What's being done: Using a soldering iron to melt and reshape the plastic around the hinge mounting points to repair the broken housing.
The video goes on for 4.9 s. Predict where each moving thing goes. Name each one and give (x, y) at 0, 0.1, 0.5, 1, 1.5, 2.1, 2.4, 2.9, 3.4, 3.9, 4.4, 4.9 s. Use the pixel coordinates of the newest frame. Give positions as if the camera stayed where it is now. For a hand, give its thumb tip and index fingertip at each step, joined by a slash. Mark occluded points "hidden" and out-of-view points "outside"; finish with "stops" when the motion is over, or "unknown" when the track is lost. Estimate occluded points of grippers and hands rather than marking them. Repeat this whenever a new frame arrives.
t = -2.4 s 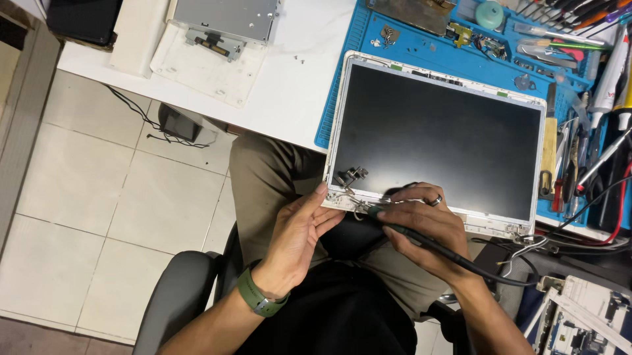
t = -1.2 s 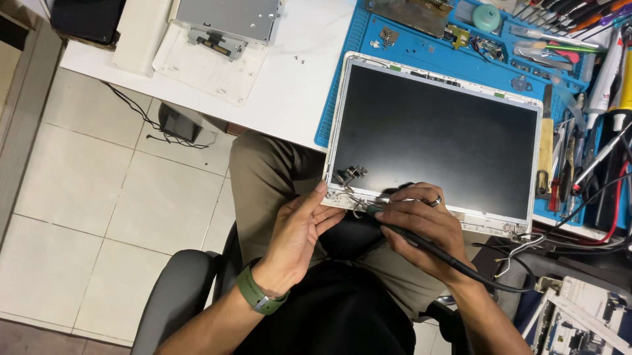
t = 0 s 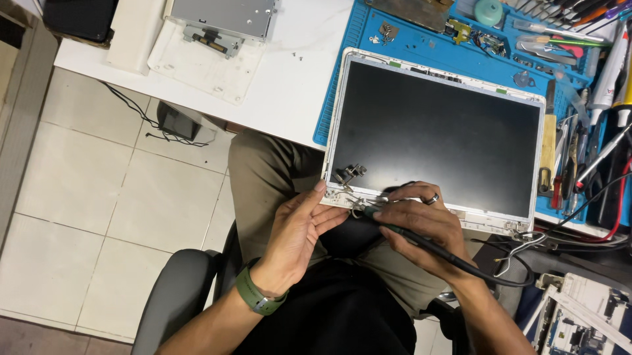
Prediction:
black and green soldering iron: (410, 235) (411, 233) (413, 240) (402, 238) (391, 247) (393, 245) (398, 244) (401, 245) (395, 245) stops
right hand: (379, 228)/(375, 217) (381, 227)/(378, 217) (380, 227)/(381, 217) (375, 227)/(376, 217) (369, 230)/(367, 229) (368, 229)/(366, 226) (373, 229)/(369, 227) (372, 231)/(369, 226) (369, 229)/(365, 226) stops

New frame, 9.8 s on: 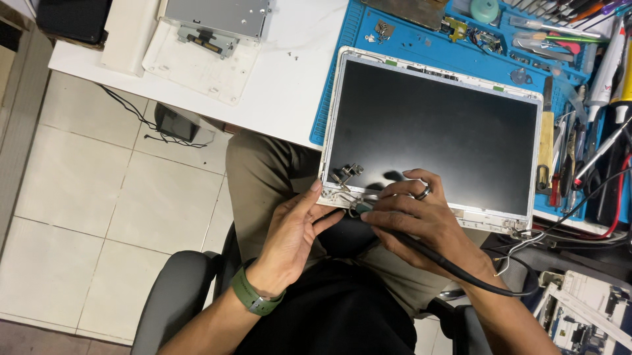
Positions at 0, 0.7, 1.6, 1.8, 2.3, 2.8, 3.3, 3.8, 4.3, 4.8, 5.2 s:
black and green soldering iron: (402, 237) (410, 225) (409, 227) (417, 225) (413, 223) (409, 225) (401, 237) (396, 243) stops
left hand: (321, 178)/(336, 189) (321, 178)/(332, 190) (322, 181)/(322, 191) stops
right hand: (370, 228)/(365, 224) (378, 224)/(369, 214) (377, 226)/(368, 217) (383, 226)/(376, 217) (377, 223)/(370, 215) (373, 224)/(366, 216) (368, 231)/(365, 220) stops

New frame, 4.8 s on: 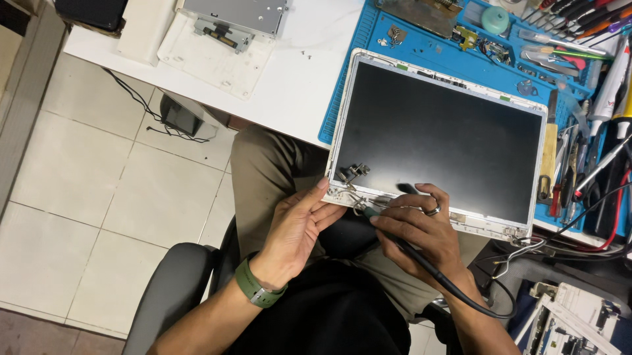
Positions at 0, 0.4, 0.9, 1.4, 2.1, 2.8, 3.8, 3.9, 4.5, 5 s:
black and green soldering iron: (404, 246) (403, 243) (406, 243) (407, 244) (411, 248) (400, 249) (390, 250) (390, 250) (402, 252) (400, 245)

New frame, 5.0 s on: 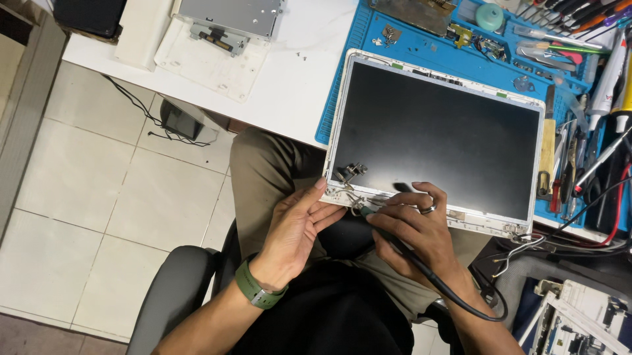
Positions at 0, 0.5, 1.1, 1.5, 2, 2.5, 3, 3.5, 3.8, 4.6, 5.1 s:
black and green soldering iron: (398, 244) (402, 247) (400, 243) (401, 241) (399, 239) (407, 236) (410, 240) (411, 242) (407, 242) (404, 243) (465, 245)
right hand: (372, 230)/(369, 222) (373, 232)/(371, 224) (371, 232)/(369, 223) (370, 229)/(367, 219) (370, 228)/(366, 218) (376, 227)/(370, 217) (379, 232)/(375, 222) (378, 231)/(374, 223) (376, 233)/(372, 222) (376, 231)/(373, 221) (440, 235)/(445, 222)

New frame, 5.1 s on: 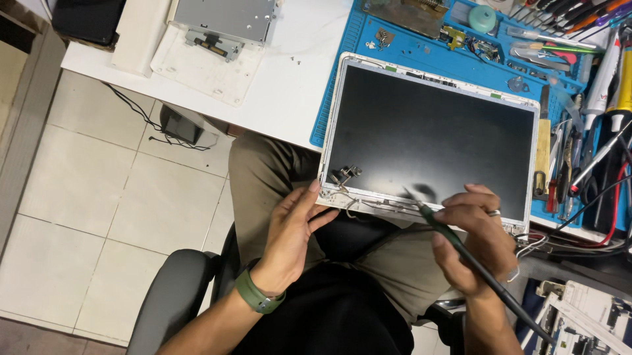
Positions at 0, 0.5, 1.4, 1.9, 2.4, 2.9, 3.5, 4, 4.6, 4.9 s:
black and green soldering iron: (460, 247) (470, 251) (478, 254) (474, 254) (476, 257) (477, 256) (468, 258) (403, 242) (404, 239) (406, 237)
left hand: (314, 185)/(324, 195) (340, 201)/(342, 198) (344, 199)/(347, 194) (331, 199)/(345, 200) (327, 204)/(330, 213) (294, 190)/(312, 187) (311, 193)/(301, 185) (314, 194)/(317, 188) (317, 190)/(317, 186) (317, 189)/(318, 185)
right hand: (435, 237)/(440, 224) (451, 240)/(456, 229) (457, 244)/(460, 233) (454, 244)/(456, 233) (454, 246)/(457, 234) (455, 246)/(459, 233) (443, 247)/(449, 234) (378, 233)/(371, 225) (375, 228)/(368, 220) (375, 229)/(369, 220)

